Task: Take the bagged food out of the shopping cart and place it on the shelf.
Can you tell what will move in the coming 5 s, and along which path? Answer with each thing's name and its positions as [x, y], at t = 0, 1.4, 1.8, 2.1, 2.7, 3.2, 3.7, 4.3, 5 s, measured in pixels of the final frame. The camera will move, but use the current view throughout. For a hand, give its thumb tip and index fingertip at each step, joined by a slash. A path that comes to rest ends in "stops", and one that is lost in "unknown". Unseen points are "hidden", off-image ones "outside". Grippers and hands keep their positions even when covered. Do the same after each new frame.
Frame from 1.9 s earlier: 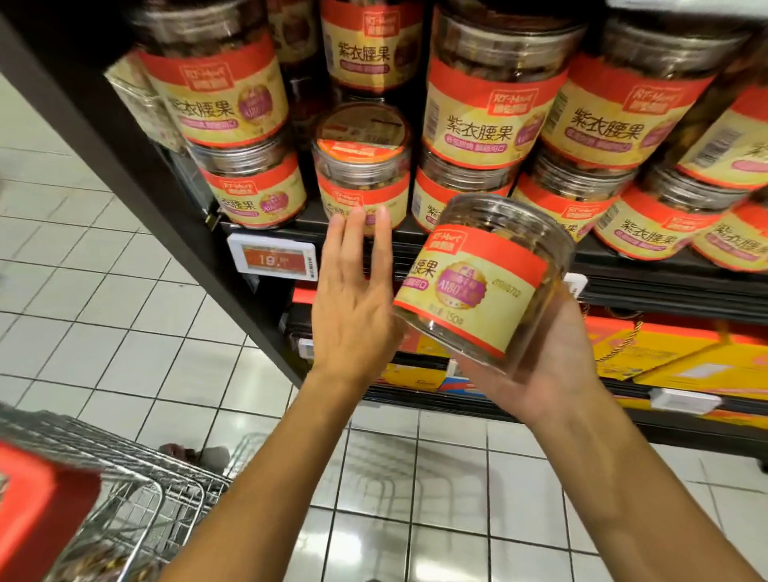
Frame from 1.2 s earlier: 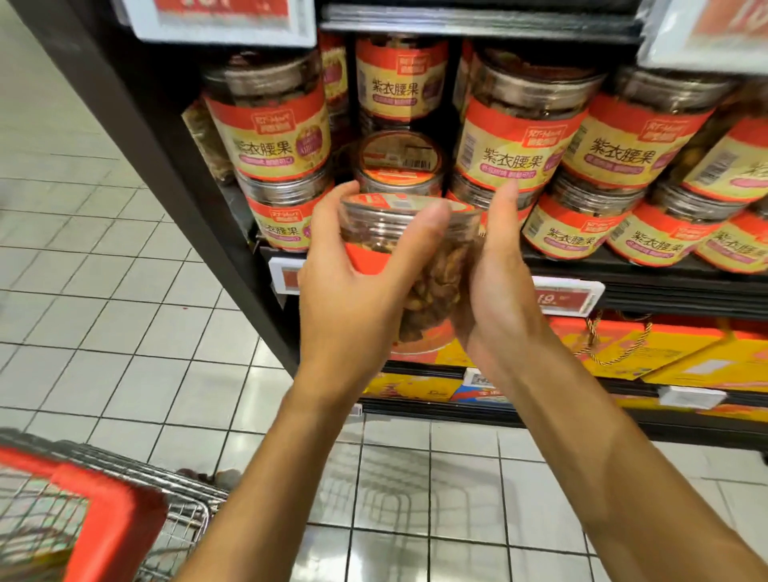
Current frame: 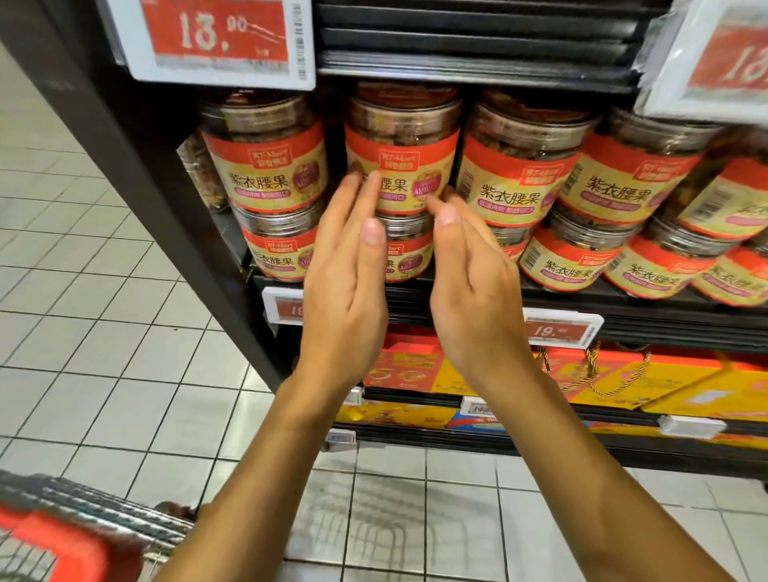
cashew jar with red and yellow label: hidden outside outside outside outside hidden hidden hidden [541, 362]
cashew jar with red and yellow label: hidden outside outside outside outside hidden hidden outside [691, 280]

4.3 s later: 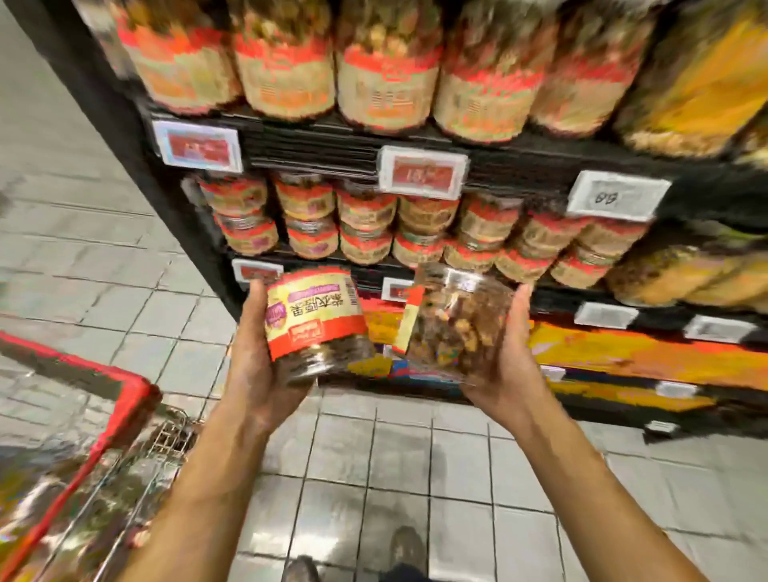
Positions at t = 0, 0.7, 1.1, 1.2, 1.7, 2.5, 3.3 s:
cashew jar with red and yellow label: [317, 322] [364, 302] [348, 307] [345, 306] [346, 301] [338, 301] [422, 300]
cashew jar with red and yellow label: [454, 324] [449, 265] [425, 249] [418, 244] [415, 248] [420, 241] [422, 260]
left hand: [272, 277]/[332, 275] [340, 265]/[377, 276] [330, 276]/[367, 283] [327, 276]/[364, 282] [325, 266]/[361, 272] [312, 272]/[348, 274] [401, 262]/[419, 269]
right hand: [518, 282]/[432, 283] [458, 256]/[478, 253] [406, 241]/[458, 249] [405, 248]/[455, 249] [392, 293]/[399, 272] [412, 284]/[415, 260] [424, 277]/[413, 281]

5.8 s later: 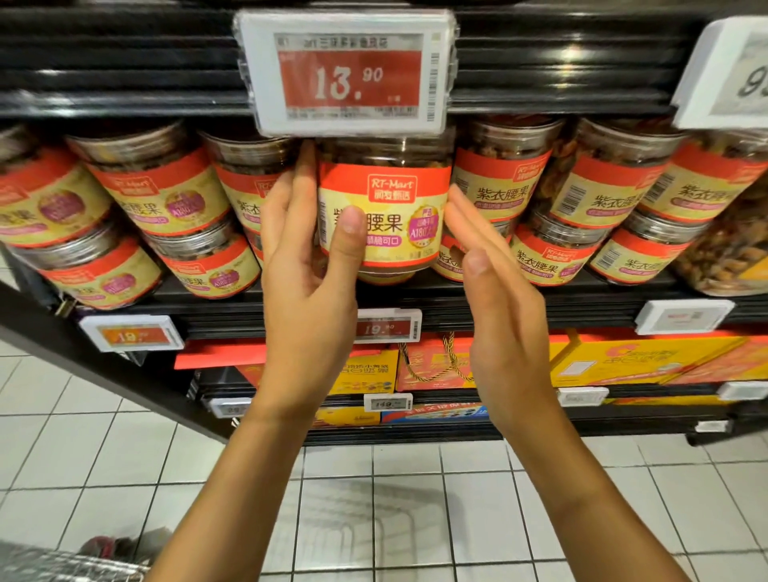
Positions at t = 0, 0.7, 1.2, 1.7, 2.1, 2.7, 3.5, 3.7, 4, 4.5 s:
cashew jar with red and yellow label: [384, 204] [389, 193] [395, 181] [386, 178] stops
cashew jar with red and yellow label: [386, 276] [386, 276] [386, 276] [385, 251] [386, 252] [379, 249] stops
left hand: [349, 212]/[324, 164] [359, 227]/[313, 160] [384, 277]/[365, 208] [371, 284]/[341, 226] [384, 297]/[356, 240] outside unknown
right hand: [463, 255]/[438, 208] [440, 252]/[448, 189] [435, 243]/[421, 211] [429, 276]/[426, 239] [421, 286]/[419, 243] [306, 558]/[253, 568] unknown

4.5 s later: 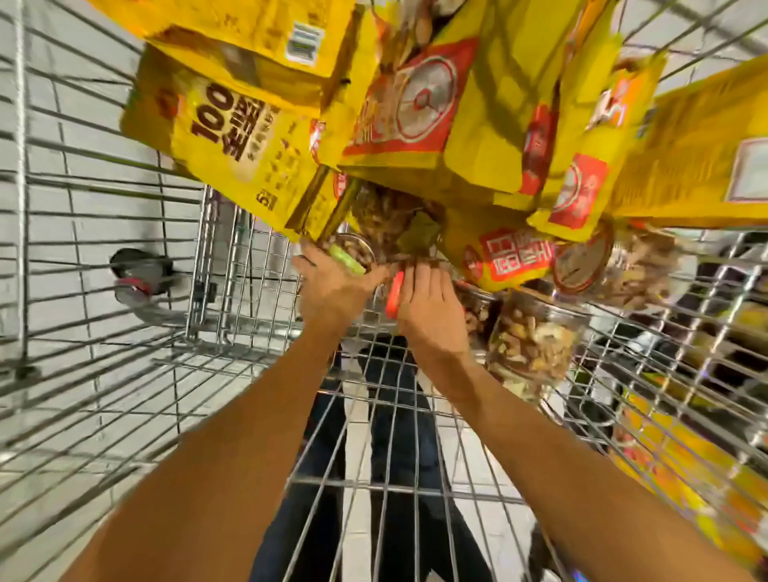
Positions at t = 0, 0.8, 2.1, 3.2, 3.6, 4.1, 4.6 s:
cashew jar with red and yellow label: [348, 258] [287, 310] hidden outside outside outside outside
cashew jar with red and yellow label: [406, 294] [385, 319] hidden outside outside outside hidden
left hand: [396, 265]/[307, 241] [304, 343]/[279, 279] unknown
right hand: [416, 293]/[414, 287] [360, 337]/[400, 316] unknown

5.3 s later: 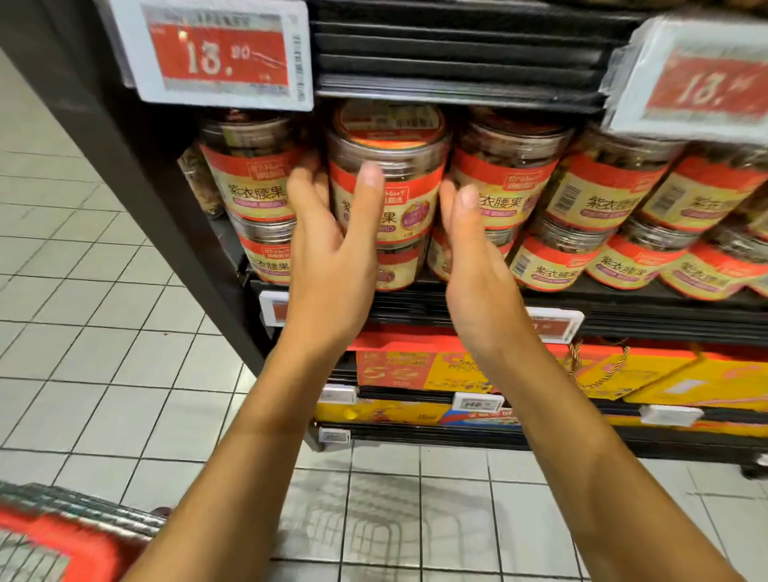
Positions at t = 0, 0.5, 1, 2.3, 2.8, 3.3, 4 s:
left hand: [375, 166]/[344, 163] [364, 231]/[351, 181] [247, 551]/[306, 548] unknown
right hand: [461, 194]/[430, 173] [442, 233]/[414, 209] [539, 558]/[467, 494] outside outside outside unknown

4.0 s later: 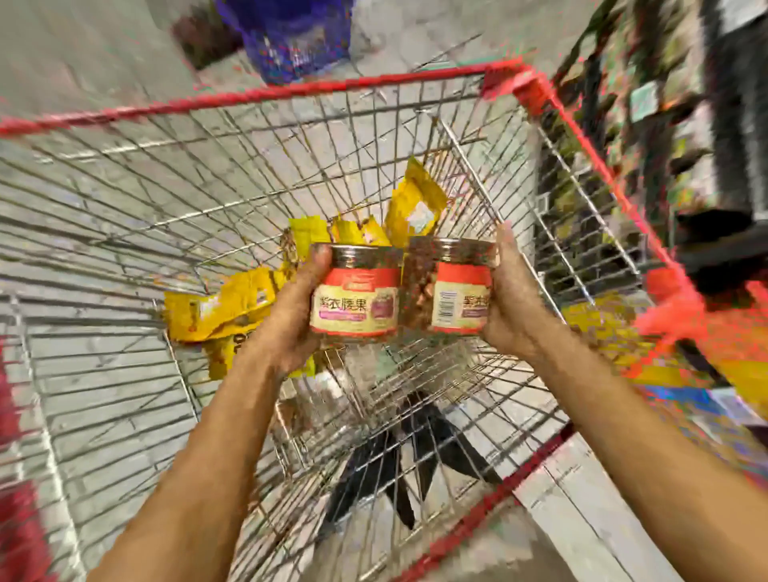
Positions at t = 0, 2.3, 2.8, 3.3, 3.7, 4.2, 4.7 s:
cashew jar with red and yellow label: [356, 292] outside outside outside stops
cashew jar with red and yellow label: [449, 286] hidden outside outside outside outside outside
left hand: [337, 251]/[373, 270] outside outside outside outside outside outside

